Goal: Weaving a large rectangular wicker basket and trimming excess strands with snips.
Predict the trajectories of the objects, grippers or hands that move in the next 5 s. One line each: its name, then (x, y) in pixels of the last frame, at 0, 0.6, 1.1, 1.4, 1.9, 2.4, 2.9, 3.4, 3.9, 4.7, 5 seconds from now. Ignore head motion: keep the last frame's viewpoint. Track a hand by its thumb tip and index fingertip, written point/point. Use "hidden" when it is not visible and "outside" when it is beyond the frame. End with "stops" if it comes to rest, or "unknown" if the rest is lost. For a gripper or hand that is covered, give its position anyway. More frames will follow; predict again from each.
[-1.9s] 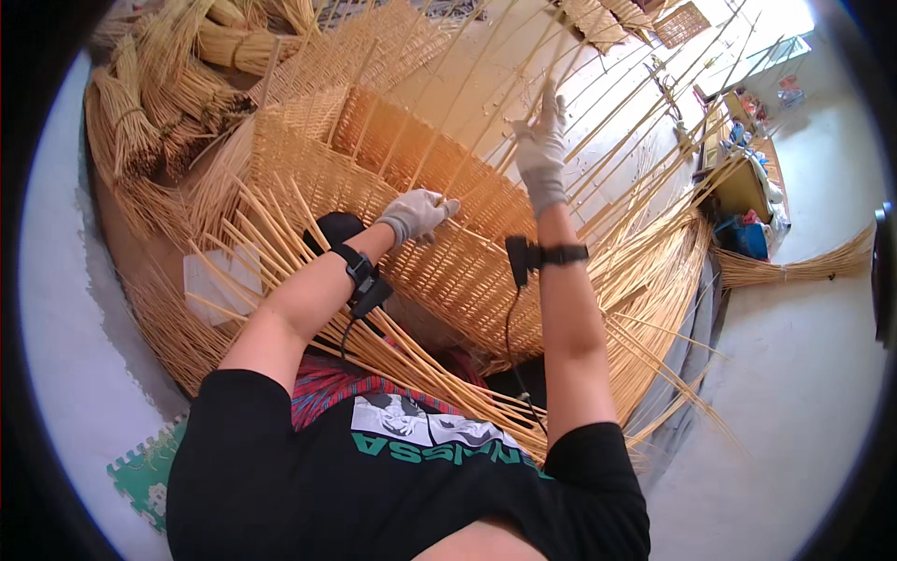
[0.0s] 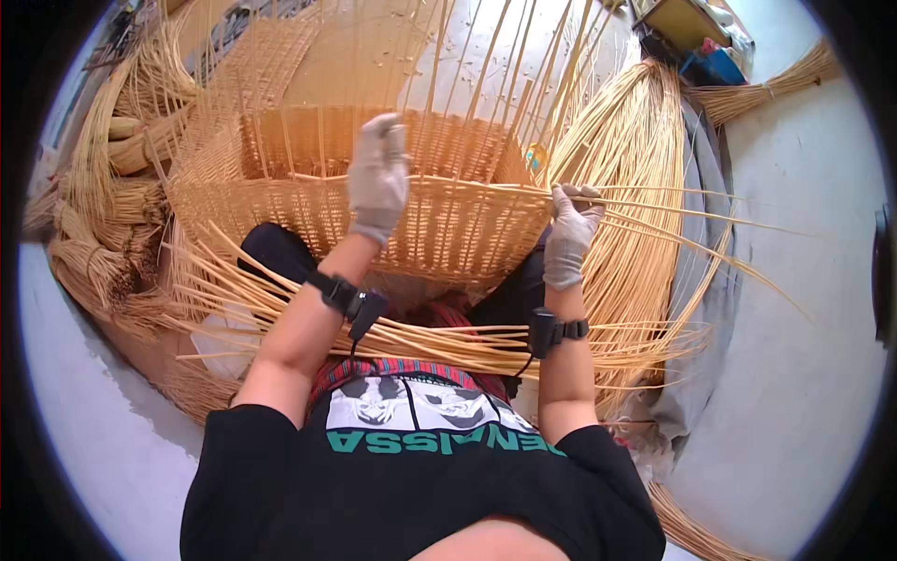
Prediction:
large rectangular wicker basket: (367, 189) (368, 188) (383, 192) (374, 186) (403, 186) (378, 190) (393, 191) (399, 181) (371, 193) (331, 214) (331, 214)
long wicker weaving strand: (589, 199) (601, 212) (623, 219) (559, 74) (657, 175) hidden hidden hidden hidden hidden hidden
left hand: (433, 141)/(425, 143) (483, 176)/(470, 185) (519, 159)/(521, 144) (522, 174)/(513, 189) (539, 206)/(557, 157) (518, 202)/(531, 164) (475, 119)/(473, 120) (377, 122)/(366, 97) (335, 215)/(329, 187) (286, 274)/(287, 268) (335, 252)/(342, 244)
right hand: (549, 182)/(567, 180) (606, 199)/(601, 192) (618, 212)/(633, 212) (546, 96)/(545, 72) (643, 178)/(644, 168) (526, 195)/(536, 170) (523, 184)/(548, 181) (540, 166)/(561, 164) (568, 150)/(580, 156) (453, 260)/(455, 254) (400, 248)/(395, 229)

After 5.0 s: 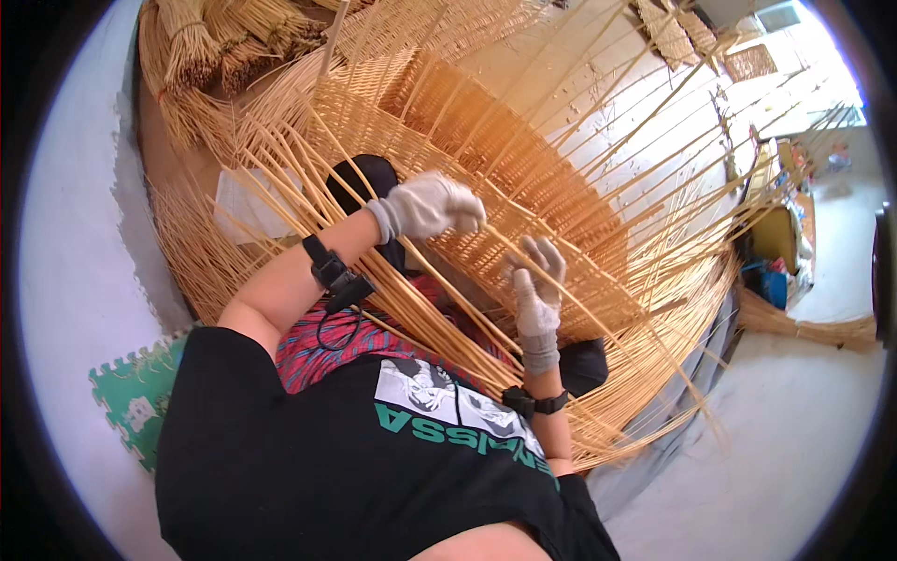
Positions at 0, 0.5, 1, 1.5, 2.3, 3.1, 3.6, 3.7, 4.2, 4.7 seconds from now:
large rectangular wicker basket: (476, 189) (474, 187) (478, 188) (480, 188) (485, 182) (505, 200) (503, 201) (525, 210) (505, 198) (479, 198)
long wicker weaving strand: (554, 283) (574, 277) (593, 166) (598, 276) (638, 132) (647, 312) (639, 327) (639, 331) (689, 248) hidden
left hand: (470, 227)/(478, 224) (436, 170)/(447, 133) (498, 186)/(483, 190) (505, 192)/(485, 192) (538, 212)/(522, 220) (581, 249)/(571, 241) (574, 246)/(567, 244) (590, 235)/(591, 227) (608, 263)/(591, 259) (517, 284)/(530, 272)
right hand: (529, 267)/(537, 251) (561, 257)/(560, 262) (564, 183)/(586, 161) (571, 256)/(571, 250) (612, 182)/(654, 166) (626, 289)/(638, 295) (635, 315)/(642, 311) (634, 313)/(638, 315) (673, 265)/(697, 251) (489, 335)/(489, 324)

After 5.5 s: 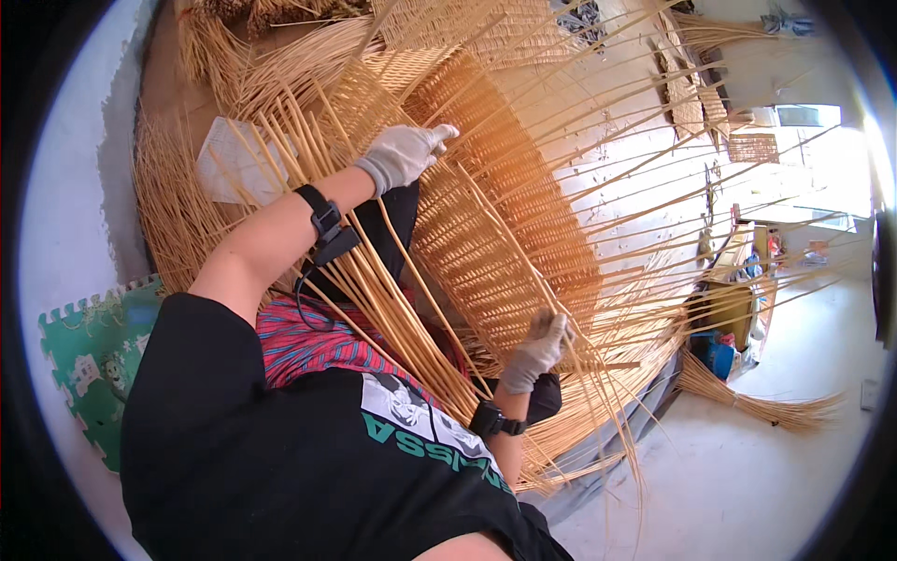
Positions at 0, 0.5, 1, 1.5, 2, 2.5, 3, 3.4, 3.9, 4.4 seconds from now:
large rectangular wicker basket: (469, 196) (470, 205) (461, 200) (476, 208) (482, 216) (480, 211) (480, 220) (482, 220) stops
long wicker weaving strand: (549, 302) (549, 312) (622, 97) (549, 314) (574, 323) (583, 255) (561, 316) (569, 338) (631, 283) (595, 361)
left hand: (433, 157)/(452, 133) (487, 199)/(473, 181) (485, 183)/(467, 183) (490, 208)/(460, 190) (513, 249)/(504, 248) (519, 232)/(498, 233) (510, 242)/(498, 237) (523, 244)/(494, 225) (536, 273)/(527, 271) (548, 265)/(550, 234)
right hand: (564, 319)/(560, 320) (546, 302)/(544, 306) (607, 118)/(638, 99) (547, 300)/(537, 293) (566, 307)/(576, 311) (575, 266)/(580, 248) (579, 321)/(568, 301) (569, 317)/(551, 304) (616, 291)/(635, 287) (591, 353)/(594, 345)

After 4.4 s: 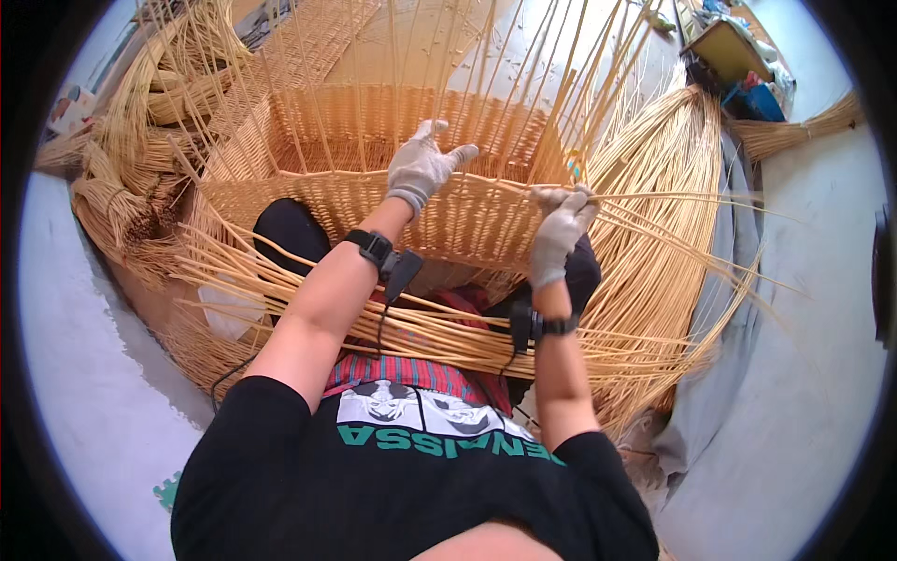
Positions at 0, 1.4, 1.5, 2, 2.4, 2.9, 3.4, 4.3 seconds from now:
large rectangular wicker basket: (385, 175) (419, 169) (418, 169) (424, 174) (427, 153) (449, 148) (458, 180) (438, 180)
long wicker weaving strand: (586, 196) (621, 78) (648, 105) hidden hidden hidden hidden hidden
left hand: (462, 157)/(440, 134) (570, 185)/(565, 188) (571, 184)/(566, 188) (391, 181)/(392, 139) (339, 136)/(343, 97) (368, 145)/(361, 109) (423, 173)/(416, 137) (348, 273)/(354, 278)
right hand: (572, 193)/(570, 183) (626, 153)/(639, 143) (628, 152)/(646, 140) (612, 162)/(620, 160) (630, 107)/(635, 114) (667, 89)/(676, 101) (644, 178)/(651, 154) (645, 194)/(641, 190)

